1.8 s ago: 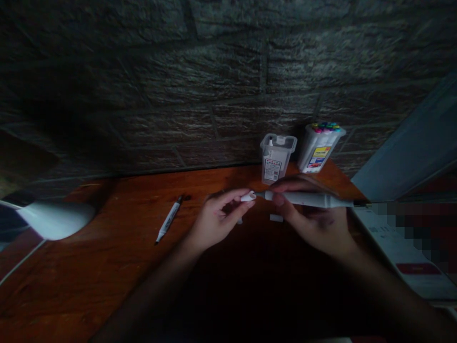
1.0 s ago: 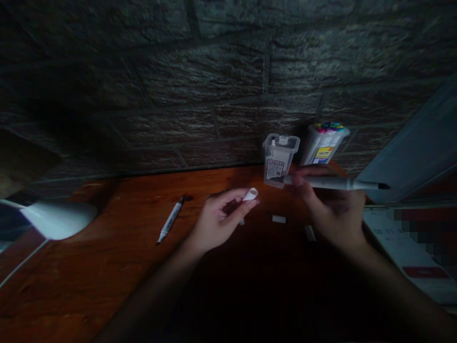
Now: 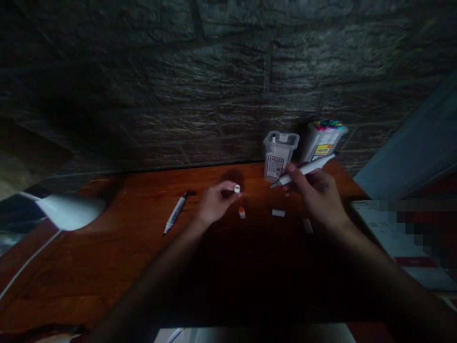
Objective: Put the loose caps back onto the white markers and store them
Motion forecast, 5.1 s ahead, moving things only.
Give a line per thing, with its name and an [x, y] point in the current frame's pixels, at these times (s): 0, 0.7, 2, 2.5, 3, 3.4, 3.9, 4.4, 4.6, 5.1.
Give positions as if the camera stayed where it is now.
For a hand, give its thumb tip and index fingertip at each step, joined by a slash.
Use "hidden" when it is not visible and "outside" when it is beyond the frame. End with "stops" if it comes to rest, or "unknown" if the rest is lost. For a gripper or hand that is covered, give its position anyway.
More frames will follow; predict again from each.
white marker with black tips: [304, 170] [322, 158] [306, 201] [305, 191] [304, 205] [302, 192] [277, 202] [278, 212] stops
white marker with orange tips: [174, 214] [174, 214] [174, 214] [174, 214] [174, 214] [174, 214] [174, 214] [174, 214] [171, 216] [241, 202]
white cap with black end: [278, 212] hidden [248, 185] [231, 178] [243, 185] [232, 180] [231, 180] [228, 190] [227, 195] [225, 208]
left hand: [243, 193]/[240, 189] [284, 220]/[294, 210] [244, 179]/[248, 171] [232, 171]/[234, 162] [243, 179]/[245, 169] [232, 171]/[233, 163] [233, 172]/[234, 167] [182, 197]/[175, 203] [177, 212]/[169, 216] [244, 204]/[236, 213]
right hand: [288, 165]/[285, 175] [310, 149]/[306, 166] [272, 204]/[269, 197] [271, 200]/[271, 203] [267, 207]/[263, 192] [266, 205]/[265, 206] [275, 208]/[270, 200] [270, 199]/[271, 191] [269, 198]/[270, 194] [259, 203]/[247, 197]

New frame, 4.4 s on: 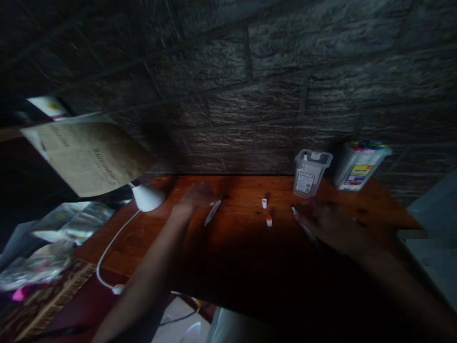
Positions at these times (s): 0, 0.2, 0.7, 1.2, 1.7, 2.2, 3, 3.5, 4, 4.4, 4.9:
white marker with orange tips: [212, 212] [211, 213] [273, 210] [298, 204] [295, 218] [292, 224] [330, 214] [318, 218] [332, 223] [331, 213] [318, 217]
white cap with black end: [263, 199] [262, 202] [259, 212] [266, 203] [258, 192] [259, 193] [270, 197] [271, 199] [272, 199] [270, 198] [276, 203]
left hand: [221, 199]/[215, 203] [216, 211]/[210, 213] [276, 211]/[267, 218] [270, 198]/[269, 192] [258, 184]/[259, 181] [259, 186]/[261, 183] [268, 195]/[270, 186] [271, 195]/[272, 186] [272, 196]/[273, 186] [268, 194]/[269, 185] [272, 196]/[272, 190]
right hand: [298, 213]/[300, 206] [297, 211]/[298, 208] [288, 212]/[278, 207] [306, 193]/[302, 195] [291, 215]/[286, 206] [287, 222]/[293, 211] [294, 217]/[292, 209] [291, 219]/[287, 217] [294, 221]/[293, 211] [297, 212]/[300, 205] [291, 217]/[288, 213]

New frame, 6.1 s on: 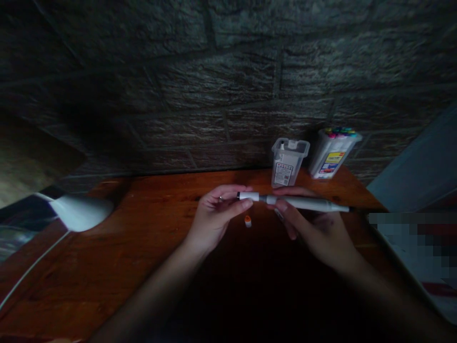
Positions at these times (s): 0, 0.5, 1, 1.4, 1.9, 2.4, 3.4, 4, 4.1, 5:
white marker with orange tips: [303, 203] [308, 188] [312, 185] [312, 188] [298, 202] [302, 204] [290, 223] [213, 149] [214, 150] [245, 176]
white cap with orange end: [241, 201] [241, 201] [241, 201] [241, 201] [241, 201] [241, 201] [241, 201] [241, 201] [239, 199] [292, 170]
white cap with black end: [248, 196] [231, 208] hidden hidden hidden hidden hidden [227, 211] stops
white cap with orange end: [248, 221] [248, 221] [249, 220] [253, 195] [267, 219] [266, 215] [249, 222] [191, 169] [190, 168] [220, 181]
left hand: [252, 204]/[245, 190] [233, 212]/[235, 210] [252, 225]/[254, 219] [252, 202]/[249, 197] [260, 229]/[263, 221] [250, 201]/[259, 189] [249, 199]/[256, 198] [199, 172]/[203, 168] [199, 172]/[202, 168] [224, 189]/[224, 181]
right hand: [276, 205]/[271, 194] [291, 182]/[284, 198] [292, 180]/[287, 184] [300, 178]/[288, 196] [284, 192]/[290, 218] [286, 191]/[292, 212] [263, 210]/[270, 232] [242, 208]/[243, 191] [238, 207]/[236, 192] [289, 179]/[287, 169]

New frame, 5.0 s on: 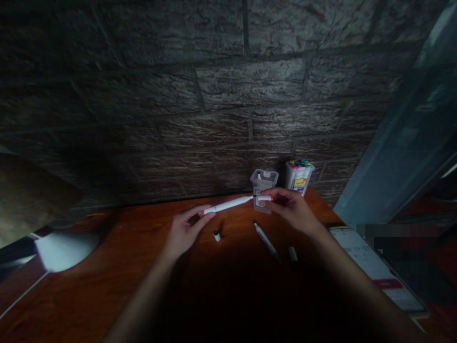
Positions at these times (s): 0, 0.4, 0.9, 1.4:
white marker with orange tips: [231, 204] [233, 213] [242, 229] [252, 195]
white cap with orange end: [264, 198] [258, 208] [260, 223] hidden
white cap with orange end: [209, 211] [212, 219] [217, 236] [231, 193]
left hand: [213, 216]/[213, 209] [219, 225]/[219, 217] [231, 236]/[231, 241] [218, 217]/[216, 201]
right hand: [262, 205]/[261, 197] [255, 216]/[251, 210] [253, 210]/[263, 228] [272, 188]/[276, 205]

